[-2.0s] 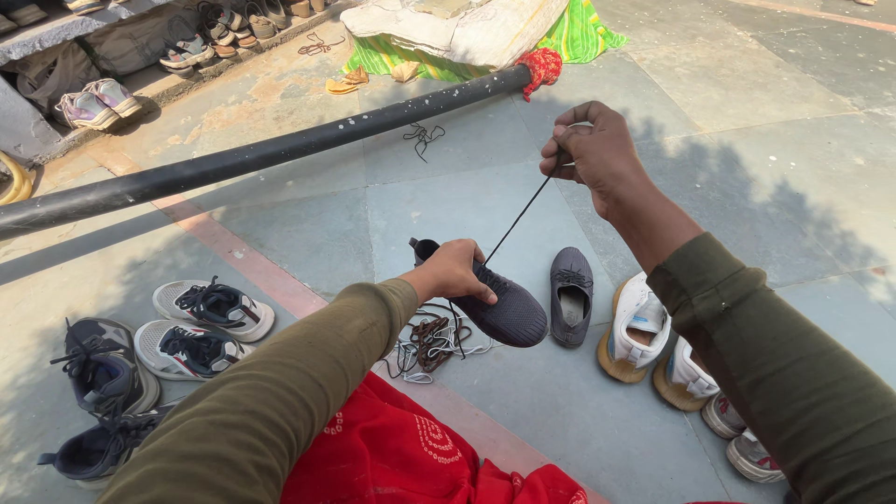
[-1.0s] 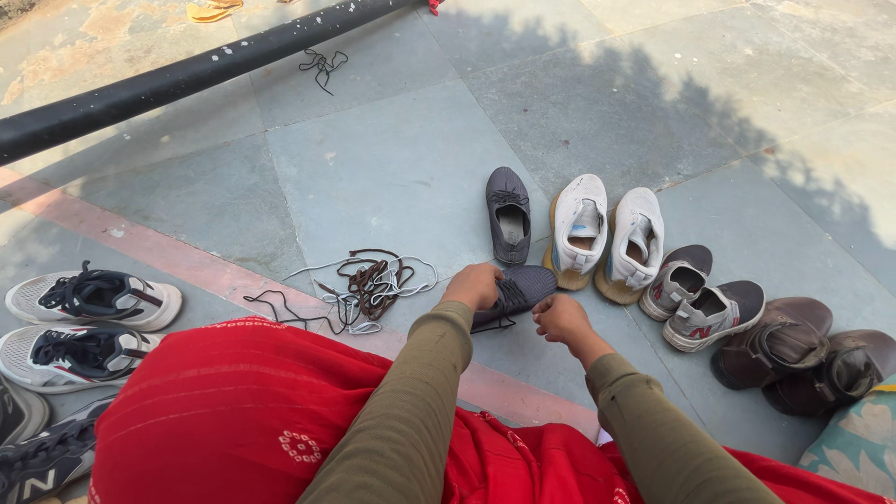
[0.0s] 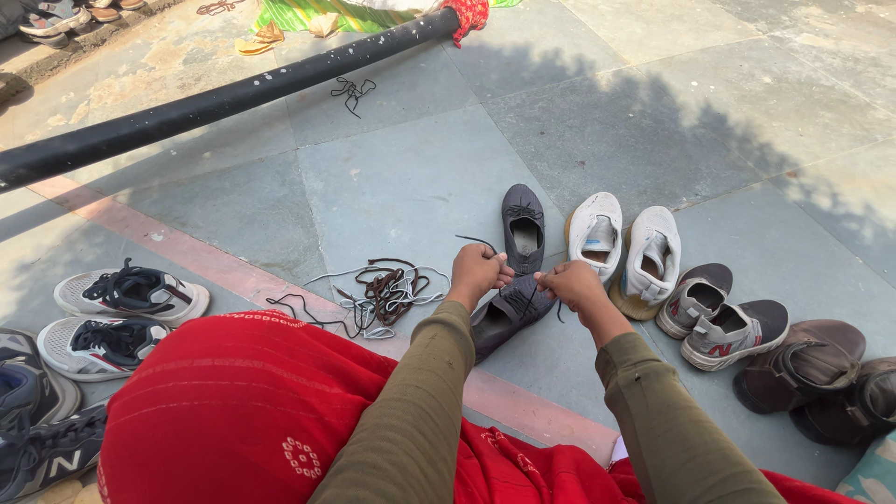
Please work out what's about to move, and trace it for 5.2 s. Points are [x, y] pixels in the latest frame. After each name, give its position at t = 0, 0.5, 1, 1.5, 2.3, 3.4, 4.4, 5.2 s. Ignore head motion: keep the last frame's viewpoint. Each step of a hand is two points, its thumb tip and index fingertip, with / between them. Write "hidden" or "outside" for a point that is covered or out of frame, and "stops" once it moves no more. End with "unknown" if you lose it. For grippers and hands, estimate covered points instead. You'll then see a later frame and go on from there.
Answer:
dark gray knit shoe: [512, 309] [514, 310] [506, 324] [511, 320] [507, 325] [508, 340] stops
left hand: [502, 257]/[505, 263] [535, 264]/[535, 265] [542, 265]/[540, 272] [512, 249]/[513, 245] [480, 286]/[471, 276] [494, 318]/[498, 314] [512, 329]/[507, 329] [475, 305]/[469, 318]
right hand: [536, 275]/[543, 290] [563, 209]/[556, 221] [529, 290]/[525, 286] [559, 289]/[549, 300] [529, 309]/[526, 315] [525, 317]/[533, 329] [523, 317]/[531, 323] [540, 330]/[558, 336]

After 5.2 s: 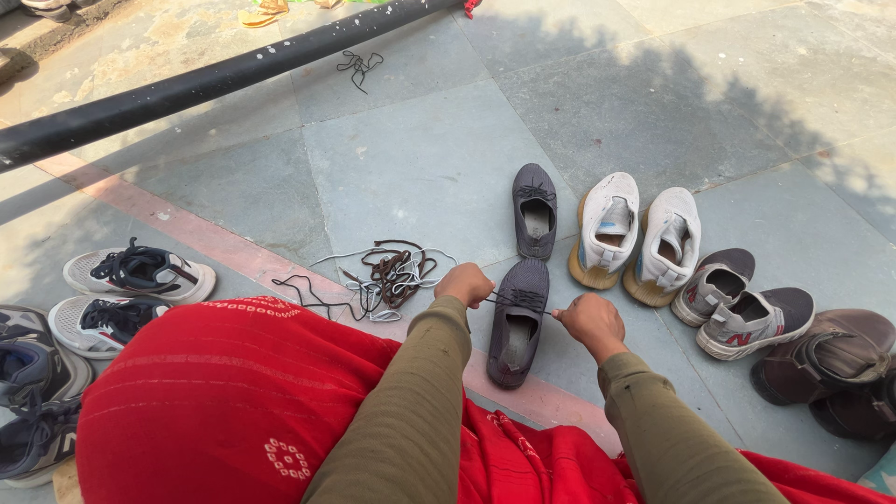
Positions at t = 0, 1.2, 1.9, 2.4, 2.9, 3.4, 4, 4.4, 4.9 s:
dark gray knit shoe: [518, 321] [512, 316] [509, 320] [510, 324] [511, 328] [514, 327] [512, 319] [508, 314] [469, 234]
left hand: [486, 286]/[480, 298] [479, 265]/[482, 264] [523, 279]/[528, 272] [519, 268]/[521, 259] [517, 296]/[523, 287] [520, 303]/[516, 300] [492, 289]/[498, 285] [515, 322]/[481, 323] [470, 272]/[458, 260]
right hand: [553, 312]/[572, 319] [557, 300]/[560, 301] [553, 286]/[551, 299] [521, 295]/[523, 304] [527, 298]/[533, 310] [529, 298]/[525, 304] [539, 299]/[541, 310] [538, 301]/[541, 315] [496, 254]/[502, 251]

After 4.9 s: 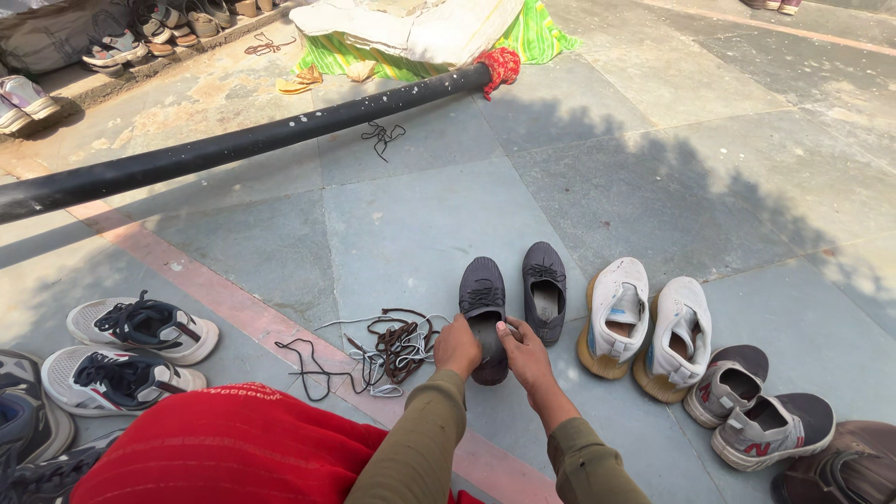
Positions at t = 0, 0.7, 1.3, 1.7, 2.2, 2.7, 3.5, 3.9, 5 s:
dark gray knit shoe: [483, 314] [495, 322] [486, 356] [414, 247] stops
dark gray knit shoe: [543, 290] [543, 317] [533, 344] [447, 231] stops
black shoelace: [382, 137] [382, 137] [382, 137] [382, 137] [242, 101] [374, 191] [512, 195] [458, 286] [469, 231]
black shoelace: [314, 370] [314, 370] [314, 370] [314, 370] [314, 370] [314, 370] [314, 370] [297, 295] [390, 223]
left hand: [475, 340]/[463, 327] [507, 387]/[475, 341] [488, 403]/[475, 374] [418, 244]/[392, 224] [270, 182]/[254, 170] [374, 292]/[382, 294] [474, 139]/[456, 131] [363, 296]/[365, 293] [469, 170]/[467, 163]
right hand: [502, 325]/[507, 321] [528, 373]/[559, 343] [542, 387]/[564, 374] [544, 410]/[556, 390] [442, 402]/[447, 384] [525, 364]/[526, 347] [472, 142]/[478, 155] [455, 212]/[450, 211] [468, 176]/[468, 178]

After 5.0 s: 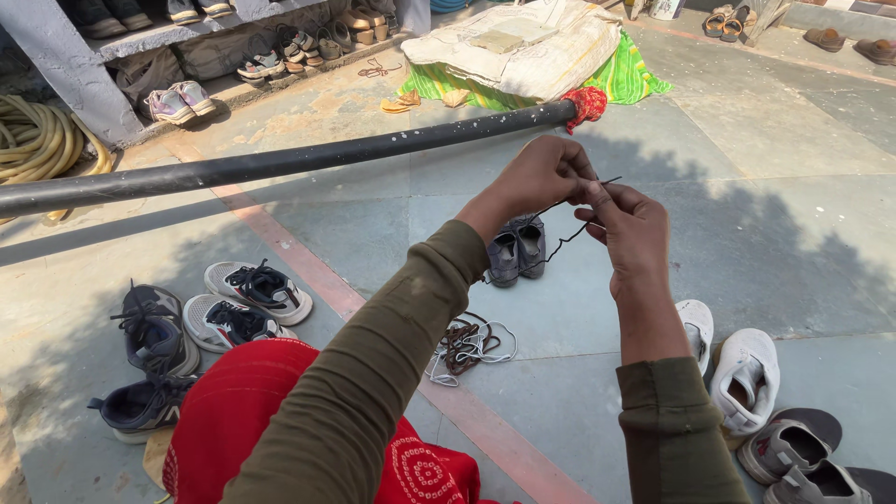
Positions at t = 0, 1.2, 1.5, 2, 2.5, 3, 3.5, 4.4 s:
black shoelace: [563, 241] [650, 227] [650, 237] [598, 307] [562, 274] [588, 346] [650, 321] [641, 410]
black shoelace: [539, 213] [613, 228] [611, 237] [579, 301] [477, 295] [512, 302] stops
white sneaker with tan sole: [694, 333] [694, 333] [694, 333] [694, 333] [694, 333] [694, 333] [694, 333] [745, 300]
white sneaker with tan sole: [743, 381] [743, 381] [743, 381] [743, 381] [743, 381] [743, 381] [743, 381] [778, 347]
left hand: [586, 185]/[584, 179] [529, 217]/[525, 226] [506, 225]/[500, 229] [511, 244]/[507, 249] [477, 217]/[486, 214] [607, 317]/[612, 278] [614, 309]/[605, 318] [665, 375]/[645, 352]
right hand: [590, 188]/[586, 191] [895, 251]/[884, 248] unknown

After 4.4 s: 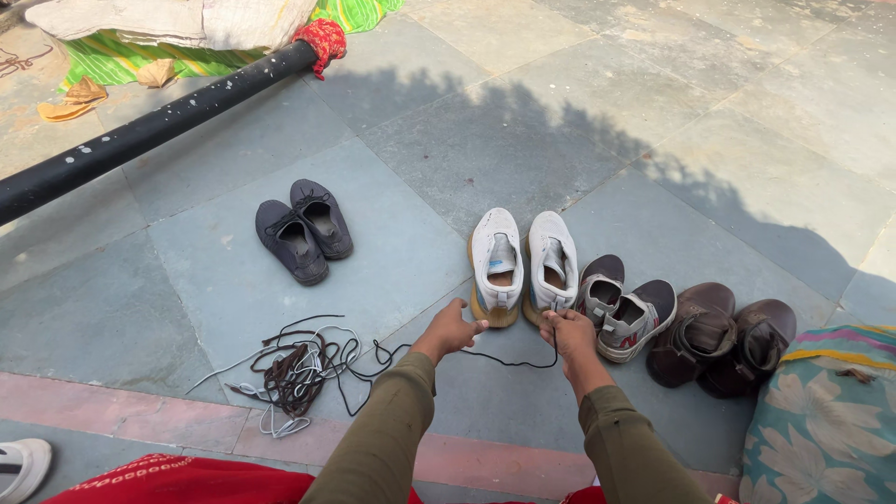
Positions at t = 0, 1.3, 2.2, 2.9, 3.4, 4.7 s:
black shoelace: [483, 356] [439, 319] [426, 303] [390, 289] [395, 288] [383, 381]
gray and black sneaker with red logo: [637, 321] [485, 347] [429, 355] [419, 354] [393, 363] [359, 223]
white sneaker with tan sole: [497, 265] [475, 302] stops
white sneaker with tan sole: [552, 267] [538, 313] stops
left hand: [484, 324]/[462, 307] [413, 355]/[421, 347] [403, 297]/[413, 319] [415, 380]/[413, 373] [397, 373]/[390, 372] [354, 223]/[347, 223]
right hand: [552, 312]/[546, 315] [457, 353]/[458, 352] [577, 209]/[569, 206] [486, 325]/[486, 325] [428, 376]/[429, 377] [396, 246]/[394, 244]

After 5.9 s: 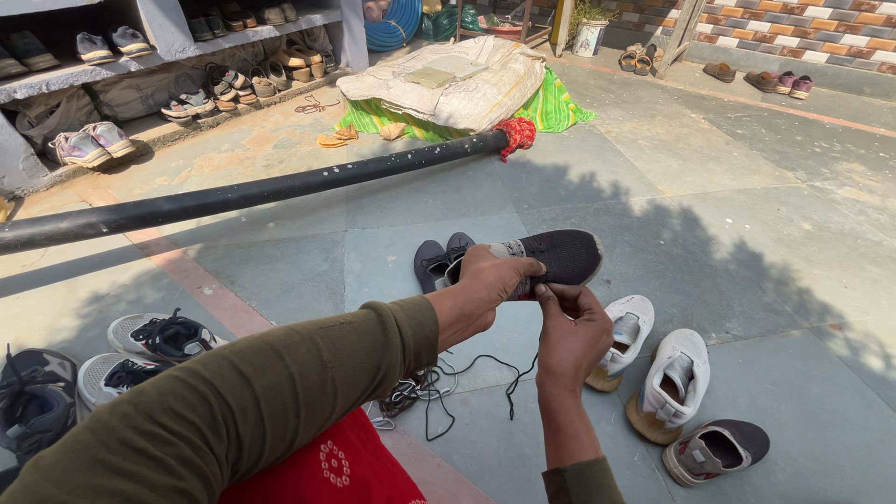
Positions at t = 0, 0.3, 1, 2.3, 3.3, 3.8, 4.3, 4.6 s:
black shoelace: [497, 364] [496, 362] [499, 365] [471, 337] [477, 327] [474, 352] [490, 327] [486, 365]
gray and black sneaker with red logo: [532, 265] [530, 269] [521, 275] [486, 262] [485, 257] [481, 260] [490, 266] [502, 281]
left hand: [541, 268]/[531, 269] [538, 273]/[527, 273] [527, 272]/[515, 273] [487, 275]/[479, 257] [479, 268]/[475, 251] [481, 266]/[474, 257] [496, 269]/[485, 256] [514, 260]/[506, 271]
right hand: [542, 287]/[547, 289] [540, 286]/[560, 298] [538, 290]/[556, 288] [528, 284]/[526, 279] [531, 283]/[529, 278] [534, 293]/[540, 299] [543, 276]/[537, 274] [535, 287]/[534, 280]

